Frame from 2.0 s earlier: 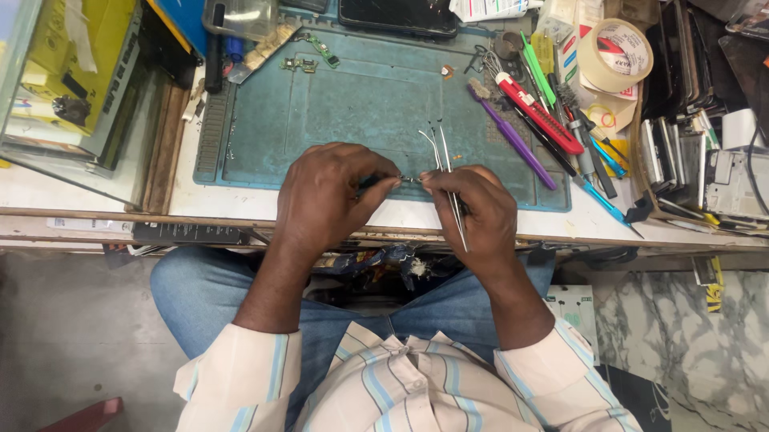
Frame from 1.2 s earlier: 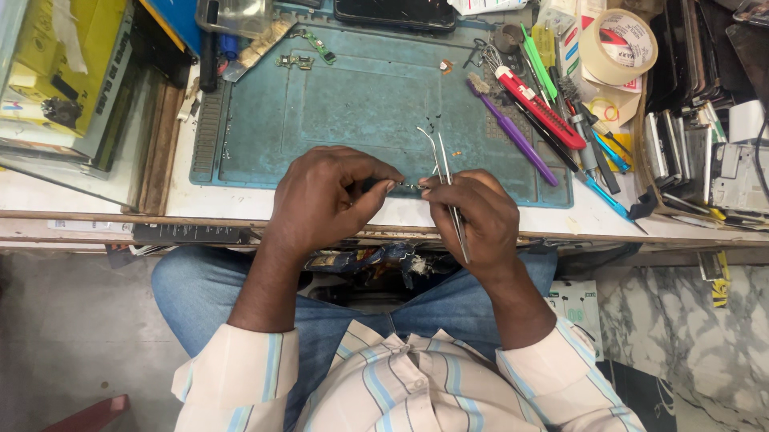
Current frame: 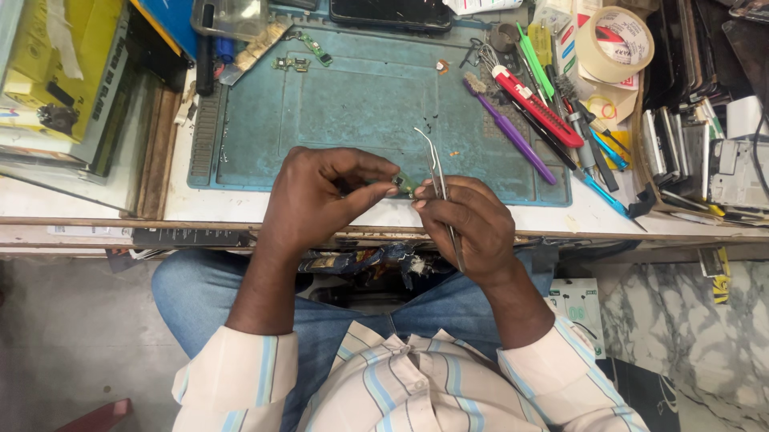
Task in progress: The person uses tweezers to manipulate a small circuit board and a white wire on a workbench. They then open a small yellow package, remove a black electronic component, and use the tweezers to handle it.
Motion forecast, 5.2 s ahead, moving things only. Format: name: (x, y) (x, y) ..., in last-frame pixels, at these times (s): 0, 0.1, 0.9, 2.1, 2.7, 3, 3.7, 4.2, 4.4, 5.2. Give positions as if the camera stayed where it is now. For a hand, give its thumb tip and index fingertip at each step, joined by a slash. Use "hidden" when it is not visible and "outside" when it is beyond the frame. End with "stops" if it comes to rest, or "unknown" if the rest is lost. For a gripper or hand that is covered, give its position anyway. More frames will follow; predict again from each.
metal tweezers: (446, 205) (446, 205) (447, 206) (493, 179) (489, 180) (489, 181) (488, 181) (483, 183) (476, 185) (486, 185)
small green circuit board: (406, 185) (406, 181) (409, 178) (443, 174) (440, 175) (440, 178) stops
left hand: (393, 190)/(392, 170) (393, 184)/(390, 163) (393, 187)/(394, 153) (432, 168)/(432, 155) (425, 168)/(429, 159) (424, 169)/(428, 162) (422, 167)/(423, 147) (424, 166)/(424, 138) (423, 169)/(423, 138) (433, 187)/(430, 166)
right hand: (413, 209)/(425, 208) (414, 206)/(425, 207) (415, 206)/(426, 207) (450, 188)/(472, 169) (447, 188)/(467, 173) (447, 187)/(466, 173) (446, 189)/(466, 176) (442, 190)/(462, 177) (437, 190)/(455, 182) (446, 191)/(461, 180)

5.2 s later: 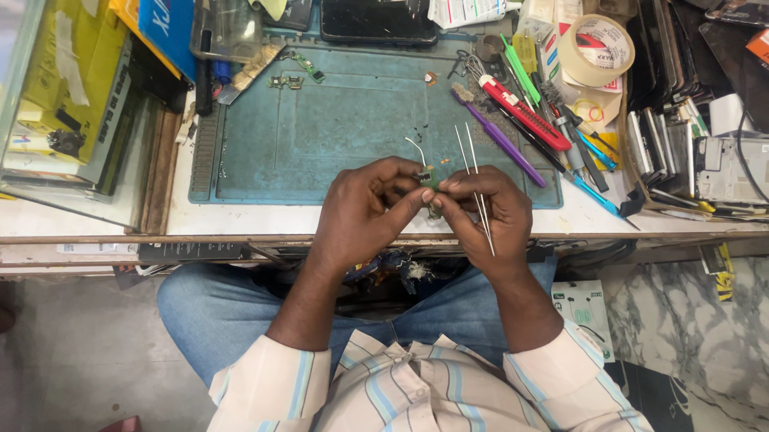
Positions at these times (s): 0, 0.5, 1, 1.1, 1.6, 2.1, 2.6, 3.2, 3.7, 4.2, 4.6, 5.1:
metal tweezers: (477, 191) (481, 186) (467, 192) (467, 192) (466, 193) (467, 191) (499, 181) (481, 201) (464, 209) (457, 210) stops
small green circuit board: (429, 190) (410, 197) (413, 195) (413, 195) (415, 197) (415, 193) (406, 174) (385, 177) stops
left hand: (426, 195)/(422, 174) (424, 199)/(418, 190) (427, 198)/(425, 188) (428, 200)/(426, 187) (425, 199)/(424, 191) (427, 197)/(424, 186) (418, 178)/(420, 164) (393, 182)/(396, 169) stops
right hand: (439, 198)/(453, 187) (452, 196)/(457, 176) (439, 196)/(442, 186) (439, 197)/(443, 186) (440, 198)/(442, 188) (440, 197)/(442, 181) (487, 183)/(481, 150) (449, 189)/(456, 172) (434, 193)/(438, 185) (429, 193)/(432, 183) stops

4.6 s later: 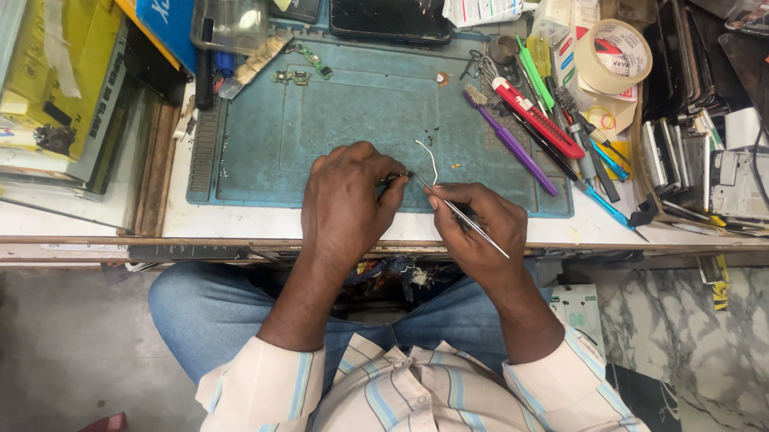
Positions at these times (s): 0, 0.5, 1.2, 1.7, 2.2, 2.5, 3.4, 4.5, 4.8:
metal tweezers: (463, 217) (460, 217) (459, 216) (458, 220) (464, 220) (460, 216) (470, 203) (462, 209) (460, 208)
small green circuit board: (395, 179) (395, 180) (395, 180) (396, 179) (395, 179) (396, 179) (404, 195) stops
left hand: (401, 184)/(400, 177) (401, 184)/(399, 176) (401, 183)/(398, 178) (401, 184)/(398, 178) (403, 184)/(399, 176) (404, 184)/(400, 178) (414, 196)/(409, 190) (409, 205)/(407, 194) (413, 206)/(409, 192)
right hand: (435, 197)/(439, 191) (431, 199)/(437, 191) (431, 200)/(433, 193) (428, 205)/(435, 192) (433, 203)/(442, 196) (432, 198)/(438, 190) (429, 198)/(437, 174) (426, 203)/(431, 191) (430, 201)/(433, 189)

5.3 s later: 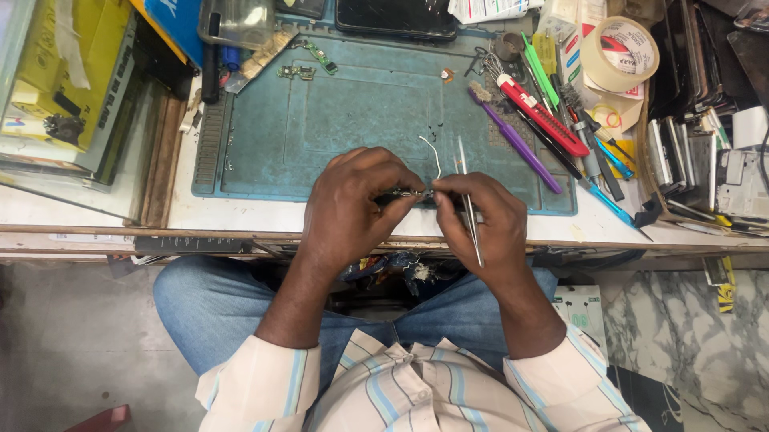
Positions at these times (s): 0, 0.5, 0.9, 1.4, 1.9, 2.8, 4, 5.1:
metal tweezers: (469, 203) (503, 208) (505, 211) (497, 207) (493, 207) (499, 207) (483, 212) (484, 209)
left hand: (417, 200)/(412, 190) (414, 198)/(411, 188) (409, 199)/(411, 190) (408, 199)/(411, 191) (408, 200)/(411, 193) (406, 195)/(413, 189) (404, 198)/(415, 188) (403, 199)/(396, 194)
right hand: (440, 197)/(441, 183) (468, 194)/(467, 175) (459, 202)/(456, 186) (453, 201)/(461, 191) (452, 203)/(458, 196) (460, 205)/(466, 191) (444, 208)/(455, 198) (443, 203)/(458, 194)

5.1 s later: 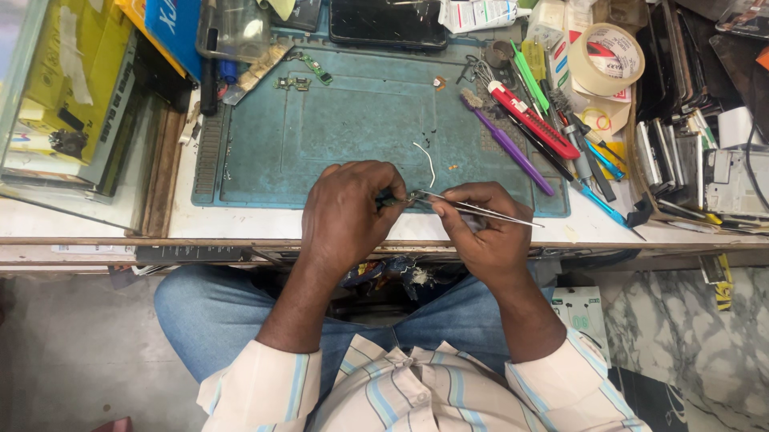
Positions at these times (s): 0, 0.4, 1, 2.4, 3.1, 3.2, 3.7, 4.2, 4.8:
metal tweezers: (479, 210) (477, 208) (484, 209) (476, 225) (509, 223) (516, 214) (484, 208) (453, 211) (471, 201)
small green circuit board: (404, 197) (403, 198) (405, 199) (408, 198) (409, 192) (414, 184) (403, 182) (409, 209) (413, 185)
left hand: (399, 202)/(392, 197) (400, 202)/(389, 200) (400, 205)/(391, 201) (400, 204)/(391, 197) (392, 196)/(398, 186) (393, 188)/(402, 179) (400, 178)/(404, 120) (409, 197)/(424, 127) (413, 198)/(408, 179)
right hand: (439, 206)/(453, 196) (438, 209)/(449, 198) (445, 205)/(455, 196) (432, 211)/(443, 204) (469, 208)/(483, 199) (480, 204)/(490, 192) (454, 196)/(455, 185) (430, 209)/(424, 199) (450, 194)/(449, 186)

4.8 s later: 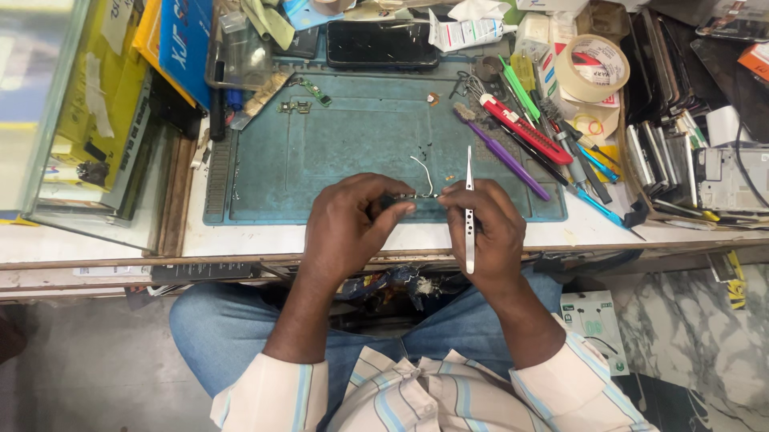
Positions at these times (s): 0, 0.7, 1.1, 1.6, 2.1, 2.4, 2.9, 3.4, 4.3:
metal tweezers: (469, 210) (502, 221) (477, 219) (472, 218) (471, 234) (471, 234) (470, 232) (473, 224) (473, 221)
left hand: (413, 209)/(408, 191) (397, 211)/(397, 203) stops
right hand: (449, 203)/(447, 196) (473, 201)/(473, 173) (455, 209)/(458, 191) (451, 210)/(453, 194) (444, 222)/(449, 211) (444, 221)/(447, 211) (442, 219)/(445, 209) stops

